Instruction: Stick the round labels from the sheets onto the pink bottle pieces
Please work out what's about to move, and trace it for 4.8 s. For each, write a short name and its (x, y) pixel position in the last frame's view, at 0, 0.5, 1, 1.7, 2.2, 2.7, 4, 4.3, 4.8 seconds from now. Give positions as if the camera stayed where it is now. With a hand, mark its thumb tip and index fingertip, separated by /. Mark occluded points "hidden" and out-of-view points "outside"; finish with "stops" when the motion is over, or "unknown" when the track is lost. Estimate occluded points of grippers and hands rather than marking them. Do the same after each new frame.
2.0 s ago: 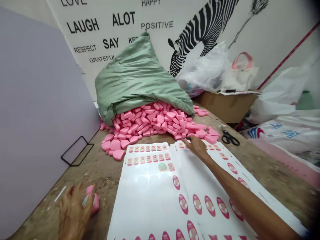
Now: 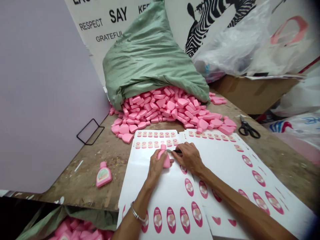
black tweezers: (177, 151) (185, 154) (178, 161) (171, 157) (135, 136) (132, 147) (264, 163) (235, 171) (182, 185)
pink bottle piece: (163, 157) (163, 157) (162, 159) (163, 168) (94, 175) (108, 171) stops
pink bottle piece: hidden hidden hidden (127, 138) (127, 138) (123, 148) (147, 177) (150, 179) (163, 199)
white label sheet: (162, 183) (162, 183) (162, 183) (162, 183) (162, 183) (162, 183) (228, 175) (227, 174) (224, 173)
round green label: (170, 153) (171, 155) (163, 161) (163, 170) hidden hidden (107, 171) stops
left hand: (168, 150)/(167, 151) (157, 146)/(165, 150) (152, 149)/(164, 153) (168, 178)/(168, 164) (90, 172)/(94, 170) (100, 162)/(102, 159) (153, 174)/(154, 173) (154, 176)/(157, 176) (168, 194)/(167, 191)
right hand: (173, 151)/(177, 152) (177, 152)/(177, 152) (167, 159)/(166, 159) (161, 163)/(163, 150) (132, 143)/(136, 136) (122, 156)/(128, 149) (251, 160)/(257, 165) unknown

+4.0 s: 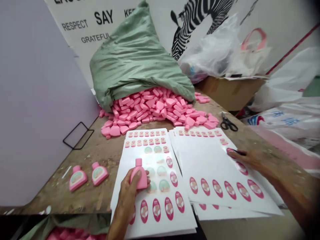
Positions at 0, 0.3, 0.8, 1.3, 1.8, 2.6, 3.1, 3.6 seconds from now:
black tweezers: (239, 152) (216, 161) (171, 180) (174, 182) (177, 188) (168, 188) (174, 162) (192, 129)
pink bottle piece: (138, 176) (141, 177) (155, 195) (155, 195) (156, 192) (154, 191) (126, 178) (102, 168)
round green label: (164, 186) (164, 186) (164, 186) (162, 187) (160, 192) (152, 194) hidden hidden
left hand: (142, 171)/(144, 171) (144, 173)/(147, 174) (157, 188)/(157, 186) (155, 188)/(157, 185) (142, 182)/(158, 183) (154, 191)/(157, 183) unknown

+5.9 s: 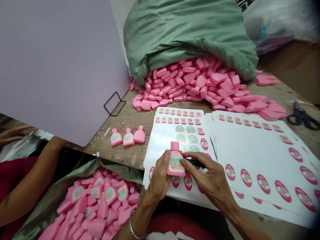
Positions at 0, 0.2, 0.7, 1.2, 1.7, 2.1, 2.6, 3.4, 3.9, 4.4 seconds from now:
black tweezers: (196, 163) (200, 154) (233, 113) (226, 104) (207, 144) (208, 147) (208, 147) (214, 153) (209, 152) (202, 145)
pink bottle piece: (175, 161) (175, 161) (145, 145) (144, 143) stops
pink bottle piece: hidden hidden hidden hidden (185, 139) (185, 152) (188, 151) (187, 151) (186, 152) (189, 158)
round green label: (194, 149) (194, 149) (194, 149) (194, 149) (194, 149) (194, 149) (197, 151) (194, 153) (188, 154) (191, 160)
left hand: (174, 155)/(179, 153) (186, 167)/(184, 157) (150, 147)/(144, 141) (160, 141)/(158, 134) (191, 133)/(194, 134) (194, 148)/(191, 148) (197, 147)/(193, 146) (180, 141)/(193, 144) (178, 140)/(193, 144) (202, 164)/(199, 154)
right hand: (185, 161)/(184, 156) (181, 161)/(187, 145) (222, 114)/(225, 112) (221, 102)/(224, 108) (201, 141)/(197, 147) (205, 147)/(205, 147) (205, 147)/(205, 148) (202, 148)/(199, 146) (195, 149)/(192, 148) (189, 151)/(190, 138)

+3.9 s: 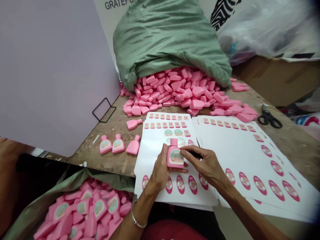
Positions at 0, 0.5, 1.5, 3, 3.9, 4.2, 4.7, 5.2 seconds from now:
black tweezers: (194, 154) (188, 147) (188, 153) (185, 152) (183, 143) (193, 123) (193, 131) (193, 141)
pink bottle piece: (175, 155) (178, 161) (117, 147) stops
pink bottle piece: hidden hidden (178, 158) (165, 152) (169, 155) (152, 156) (131, 148) (133, 149)
pink bottle piece: hidden hidden hidden hidden hidden hidden (195, 110) (173, 147)
round green label: (176, 157) (178, 163) (117, 147) stops
round green label: hidden hidden hidden (168, 152) (170, 155) (153, 156) hidden hidden
left hand: (166, 144)/(180, 147) (188, 165)/(186, 156) (174, 159)/(178, 151) (153, 144)/(166, 144) (174, 156)/(174, 150) (155, 152)/(158, 153) (136, 140)/(132, 134) (174, 140)/(178, 142)
right hand: (181, 152)/(180, 151) (177, 154)/(178, 141) (185, 155)/(182, 154) (174, 151)/(172, 147) (169, 151)/(173, 137) (182, 125)/(186, 122) (192, 106)/(199, 111) (185, 142)/(184, 134)

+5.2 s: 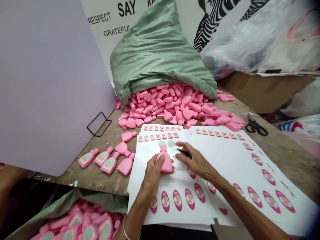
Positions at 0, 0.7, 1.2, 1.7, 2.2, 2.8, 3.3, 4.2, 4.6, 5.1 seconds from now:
black tweezers: (185, 153) (185, 153) (185, 154) (182, 157) (188, 156) (188, 152) (194, 152) (184, 160) (183, 159) (180, 153)
pink bottle piece: (165, 161) (170, 160) (169, 160) (169, 160) (169, 160) (169, 159) (168, 159) (169, 162) (169, 162) (172, 165)
round green label: (174, 152) (174, 152) (174, 152) (176, 157) (176, 156) (178, 158) (179, 153) (168, 163) (168, 163) (170, 166)
left hand: (165, 153)/(170, 156) (173, 153)/(173, 154) (172, 155)/(172, 156) (171, 154)/(172, 155) (171, 154)/(171, 155) (171, 153)/(172, 153) (170, 153)/(172, 153) (159, 152)/(175, 157) (160, 151)/(175, 156) (176, 167)/(175, 157)
right hand: (176, 155)/(176, 147) (183, 154)/(182, 155) (182, 155)/(182, 156) (180, 157)/(183, 158) (180, 156)/(185, 156) (184, 156)/(187, 152) (185, 151)/(189, 153) (175, 160)/(173, 158) (174, 160)/(174, 158) (170, 161)/(174, 146)

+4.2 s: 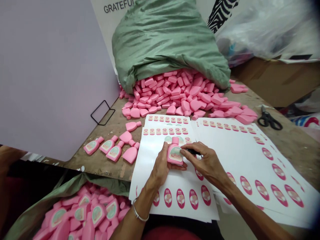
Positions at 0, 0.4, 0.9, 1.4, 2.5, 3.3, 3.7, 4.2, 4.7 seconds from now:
black tweezers: (192, 151) (191, 151) (188, 144) (194, 113) (191, 166) (191, 143) (183, 141) (185, 146) (188, 147)
pink bottle piece: (175, 153) (175, 153) (178, 156) (131, 150) (115, 130) stops
pink bottle piece: hidden hidden hidden hidden (179, 157) (169, 160) (167, 149) stops
round green label: (176, 154) (176, 154) (178, 157) (131, 150) hidden (114, 129) stops
left hand: (166, 142)/(182, 147) (167, 142)/(182, 147) (185, 158)/(183, 148) (134, 145)/(130, 144) (138, 157)/(137, 148) (176, 155)/(176, 157) (171, 143)/(170, 145) (172, 145)/(172, 146) (170, 142)/(170, 144)
right hand: (182, 151)/(180, 149) (182, 151)/(181, 149) (177, 152)/(181, 137) (188, 113)/(192, 115) (192, 166)/(185, 163) (193, 146)/(190, 145) (182, 141)/(183, 143) (183, 145)/(183, 147) (182, 145)/(186, 146)

